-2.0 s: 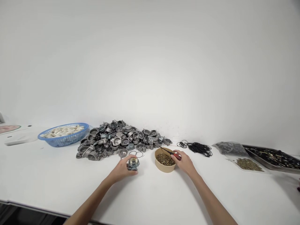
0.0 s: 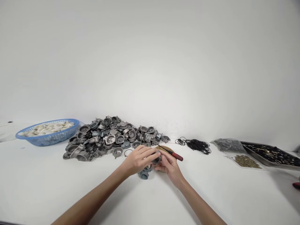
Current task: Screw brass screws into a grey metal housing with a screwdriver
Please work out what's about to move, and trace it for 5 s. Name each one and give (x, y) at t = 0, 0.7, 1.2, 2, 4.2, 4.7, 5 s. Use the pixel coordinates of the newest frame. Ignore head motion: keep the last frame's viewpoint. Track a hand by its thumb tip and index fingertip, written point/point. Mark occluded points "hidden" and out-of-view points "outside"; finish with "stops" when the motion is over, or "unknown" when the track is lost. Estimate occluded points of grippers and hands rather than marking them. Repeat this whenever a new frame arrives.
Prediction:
grey metal housing cover: (156, 157) (162, 151) (153, 158) (144, 165) (146, 168) stops
left hand: (153, 159)/(159, 155) (150, 170)/(146, 163) (148, 179)/(150, 157) (147, 178)/(151, 157) (146, 182)/(150, 159) (146, 181)/(150, 154) (151, 185)/(154, 161)
right hand: (161, 155)/(156, 150) (164, 156)/(166, 148) (158, 168)/(155, 159) (140, 184)/(135, 182) unknown

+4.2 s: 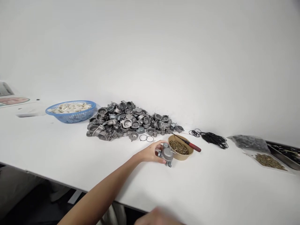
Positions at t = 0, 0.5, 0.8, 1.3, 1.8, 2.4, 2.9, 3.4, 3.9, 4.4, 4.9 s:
small brass screw: hidden hidden hidden (176, 142) (172, 144) (171, 146) (172, 147) (162, 136) (159, 137) (164, 147) (162, 151)
small brass screw: hidden hidden hidden (177, 143) (173, 146) (173, 145) (174, 144) (179, 141) (176, 149) (174, 152) (174, 153)
left hand: (166, 165)/(169, 144) (166, 164)/(169, 140) (171, 169)/(173, 147) (169, 151)/(170, 141) (170, 150)/(171, 143) (171, 148)/(171, 148) (170, 148)/(171, 148) (163, 138)/(160, 138) (160, 137)/(160, 135) (163, 146)/(164, 146) (164, 150)/(162, 149)

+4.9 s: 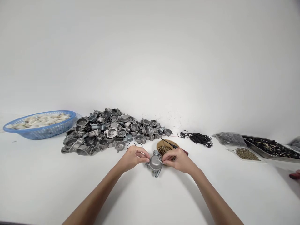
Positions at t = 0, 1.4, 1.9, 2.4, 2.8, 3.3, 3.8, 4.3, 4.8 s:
red-handled screwdriver: (178, 148) (181, 122) (178, 136) (169, 142) (167, 143) (167, 144) (166, 145) stops
left hand: (151, 160)/(149, 159) (159, 176)/(160, 156) (158, 171)/(158, 158) (158, 170)/(157, 158) (158, 170)/(157, 158) (159, 169)/(163, 158) (159, 169)/(163, 158) (159, 171)/(162, 159) (159, 171)/(162, 159)
right hand: (164, 161)/(163, 163) (183, 124)/(181, 119) (177, 130)/(173, 125) (166, 137)/(162, 135) (165, 139)/(161, 138) (165, 141)/(159, 140) (162, 141)/(158, 140) (164, 143)/(160, 144) (160, 143)/(155, 140)

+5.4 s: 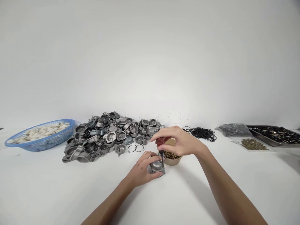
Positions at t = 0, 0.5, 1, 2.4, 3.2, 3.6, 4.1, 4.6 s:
left hand: (161, 173)/(162, 160) (161, 174)/(163, 159) (159, 171)/(162, 158) (160, 172)/(161, 158) (162, 183)/(160, 159) (161, 181)/(161, 160) stops
right hand: (161, 147)/(151, 143) (162, 146)/(152, 136) (163, 144)/(155, 135) (163, 144)/(156, 131) (160, 143)/(155, 130) (160, 144)/(155, 133) (161, 144)/(154, 134) (158, 149)/(152, 139)

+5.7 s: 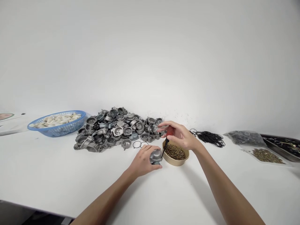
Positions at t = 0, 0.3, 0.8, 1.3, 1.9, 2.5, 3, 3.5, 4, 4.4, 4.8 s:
red-handled screwdriver: (168, 138) (165, 137) (163, 139) (164, 138) (164, 138) (163, 138) (163, 138) (164, 138) (163, 136) stops

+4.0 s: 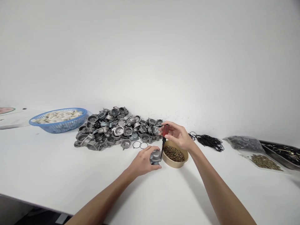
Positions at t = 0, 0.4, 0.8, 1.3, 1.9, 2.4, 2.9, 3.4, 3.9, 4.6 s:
grey metal housing body: (155, 161) (154, 159) (154, 159) (154, 160) (153, 159) (156, 162) (162, 173) (223, 146) (225, 150) (228, 156)
grey metal housing cover: (156, 156) (155, 154) (154, 154) (155, 154) (156, 155) (158, 158) (164, 171) (225, 143) (227, 147) (229, 152)
red-handled screwdriver: (165, 137) (165, 136) (164, 136) (181, 134) (180, 148) stops
left hand: (159, 167)/(160, 151) (158, 165)/(158, 149) (158, 163)/(158, 149) (157, 168)/(158, 149) (154, 170)/(157, 145) (156, 171)/(157, 157) (158, 183)/(161, 160) (158, 164)/(159, 156) (156, 166)/(161, 157) (155, 166)/(161, 158)
right hand: (164, 136)/(162, 125) (162, 135)/(163, 124) (164, 134)/(163, 123) (181, 135)/(189, 131) (182, 151)/(180, 147) (172, 163)/(170, 148) (163, 187)/(157, 158) (213, 144)/(228, 136) unknown

